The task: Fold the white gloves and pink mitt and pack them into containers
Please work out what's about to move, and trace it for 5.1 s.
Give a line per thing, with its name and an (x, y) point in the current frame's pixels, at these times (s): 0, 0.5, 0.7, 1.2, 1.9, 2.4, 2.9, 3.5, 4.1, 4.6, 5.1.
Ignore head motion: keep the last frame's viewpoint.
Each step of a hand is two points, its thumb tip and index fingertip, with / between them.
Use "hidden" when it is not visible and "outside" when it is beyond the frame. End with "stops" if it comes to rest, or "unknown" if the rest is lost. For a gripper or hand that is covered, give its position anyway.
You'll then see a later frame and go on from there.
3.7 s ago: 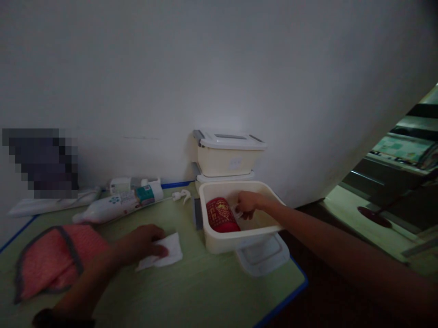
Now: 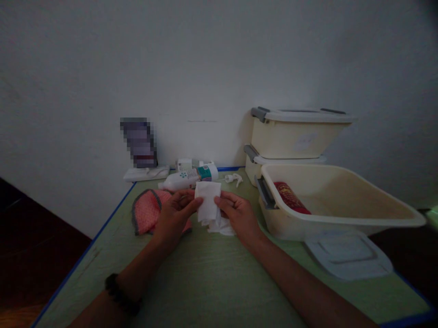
folded white cloth: (208, 201) (209, 203) (213, 202) (260, 180) (321, 187) (306, 197) (304, 199) (308, 199) stops
left hand: (203, 199)/(199, 196) (203, 198)/(204, 197) (205, 200)/(206, 198) (244, 188)/(237, 189) (286, 186)/(285, 192) (289, 191)/(290, 198) (289, 188)/(288, 196) (287, 183)/(287, 186) (213, 202)/(216, 201) (198, 211)/(203, 211) (211, 216)/(212, 209)
right hand: (214, 198)/(211, 194) (213, 198)/(214, 196) (215, 199)/(217, 194) (268, 178)/(267, 169) (316, 187)/(306, 186) (303, 197)/(294, 195) (311, 201)/(304, 199) (308, 186)/(299, 185) (249, 187)/(244, 189) (220, 211)/(213, 210) (224, 221)/(224, 218)

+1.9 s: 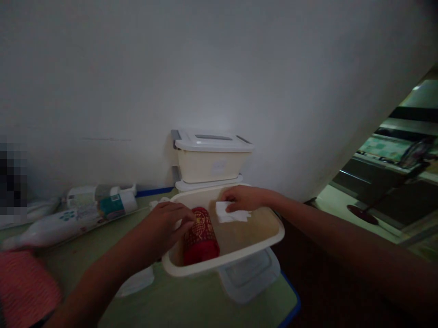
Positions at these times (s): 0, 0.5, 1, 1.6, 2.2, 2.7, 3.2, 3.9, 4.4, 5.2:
folded white cloth: (137, 282) (137, 282) (137, 282) (137, 282) (137, 282) (137, 282) (128, 279) (119, 252) (126, 261) (115, 253)
folded white cloth: (231, 212) (225, 221) stops
left hand: (192, 222)/(196, 227) (196, 227)/(200, 232) (195, 225)/(197, 231) (190, 222)/(195, 222) (95, 264)/(107, 256) (73, 281)/(88, 274) (95, 283)/(106, 266) (88, 274)/(103, 262) (95, 282)/(105, 259) (89, 270)/(97, 258)
right hand: (229, 212)/(222, 211) (223, 221)/(217, 219) (229, 224)/(225, 222) (220, 214)/(217, 211) (133, 241)/(134, 241) (111, 270)/(106, 269) (122, 281)/(128, 272) (108, 261)/(115, 254) (112, 259)/(126, 247) (107, 262)/(114, 249)

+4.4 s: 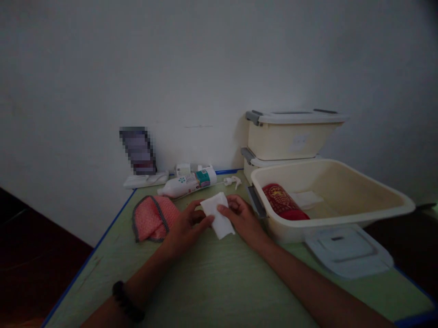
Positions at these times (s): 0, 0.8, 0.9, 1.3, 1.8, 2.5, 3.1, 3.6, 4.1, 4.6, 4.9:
folded white cloth: (218, 215) (211, 208) (210, 207) (210, 209) (212, 214) (211, 218) (209, 212) (209, 215) (208, 222) stops
left hand: (214, 217)/(212, 207) (209, 209)/(207, 206) (209, 209)/(207, 204) (214, 217)/(209, 207) (208, 210)/(209, 207) (211, 215)/(206, 209) (207, 208)/(202, 206) (209, 209)/(206, 208) (210, 211)/(210, 213) stops
right hand: (219, 207)/(222, 203) (218, 207)/(217, 201) (218, 208)/(216, 201) (219, 208)/(216, 200) (216, 212)/(215, 206) (214, 214)/(215, 210) (217, 210)/(218, 203) (219, 206)/(215, 200) (216, 209)/(212, 204) (215, 211)/(214, 208) (217, 210)/(210, 207)

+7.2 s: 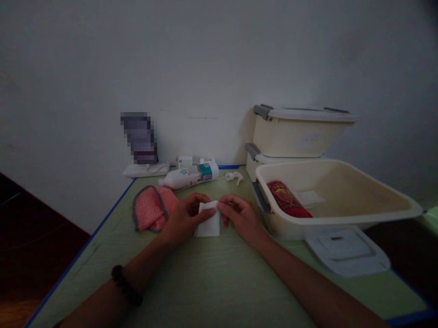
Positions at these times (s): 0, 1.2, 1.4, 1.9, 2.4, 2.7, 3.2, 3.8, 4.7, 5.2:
folded white cloth: (208, 220) (210, 226) (211, 225) (216, 209) (215, 216) (217, 209) (214, 207) (211, 205) (217, 208) (215, 212)
left hand: (216, 211)/(209, 205) (216, 212)/(217, 209) (217, 212)/(216, 208) (213, 211)/(208, 193) (209, 206)/(211, 203) (212, 206)/(209, 197) (210, 201)/(208, 196) (207, 197)/(204, 194) (210, 201)/(208, 200) (205, 200)/(202, 200)
right hand: (218, 205)/(219, 206) (215, 210)/(215, 205) (215, 209)/(216, 205) (228, 196)/(225, 190) (220, 203)/(223, 201) (225, 198)/(226, 194) (223, 199)/(219, 199) (221, 198)/(213, 202) (225, 204)/(219, 203) (228, 208)/(220, 208)

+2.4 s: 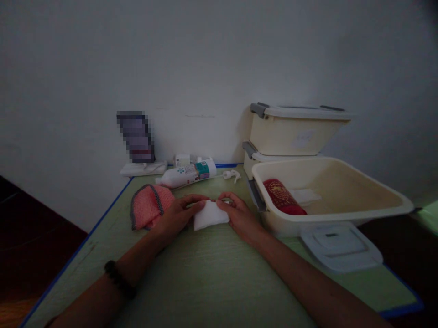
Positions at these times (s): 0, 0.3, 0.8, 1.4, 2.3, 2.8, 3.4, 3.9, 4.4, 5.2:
folded white cloth: (211, 214) (214, 207) (210, 205) (208, 203) (211, 196) (210, 193) (210, 200) (215, 206) (213, 209) (262, 160)
left hand: (205, 204)/(207, 201) (208, 204)/(205, 196) (206, 200)/(204, 195) (203, 195)/(200, 193) (206, 199)/(204, 198) (201, 198)/(198, 198) (199, 204)/(197, 204) (205, 205)/(205, 206) (208, 211)/(203, 205) (245, 182)/(236, 157)
right hand: (216, 201)/(219, 199) (221, 196)/(222, 192) (219, 197)/(216, 197) (216, 196)/(209, 200) (221, 202)/(216, 201) (223, 205)/(216, 206) (219, 212)/(213, 217) (219, 212)/(214, 214) (216, 208)/(213, 210) (256, 169)/(246, 171)

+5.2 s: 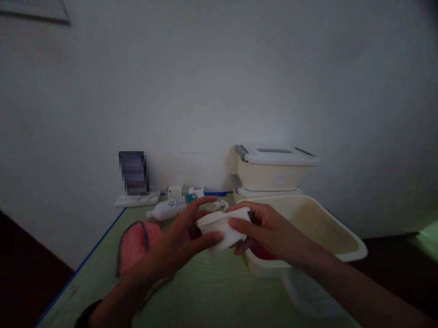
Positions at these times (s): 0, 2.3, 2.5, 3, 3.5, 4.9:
folded white cloth: (224, 229) (298, 245) stops
left hand: (220, 233)/(218, 204) (284, 249)/(286, 241) (285, 253)/(285, 243) (285, 251)/(285, 242) (285, 245)/(285, 243) (283, 244)/(287, 243)
right hand: (229, 222)/(223, 220) (306, 254)/(299, 256) (299, 236)/(287, 233) (298, 226)/(286, 231) (306, 250)/(285, 230) (315, 256)/(302, 245)

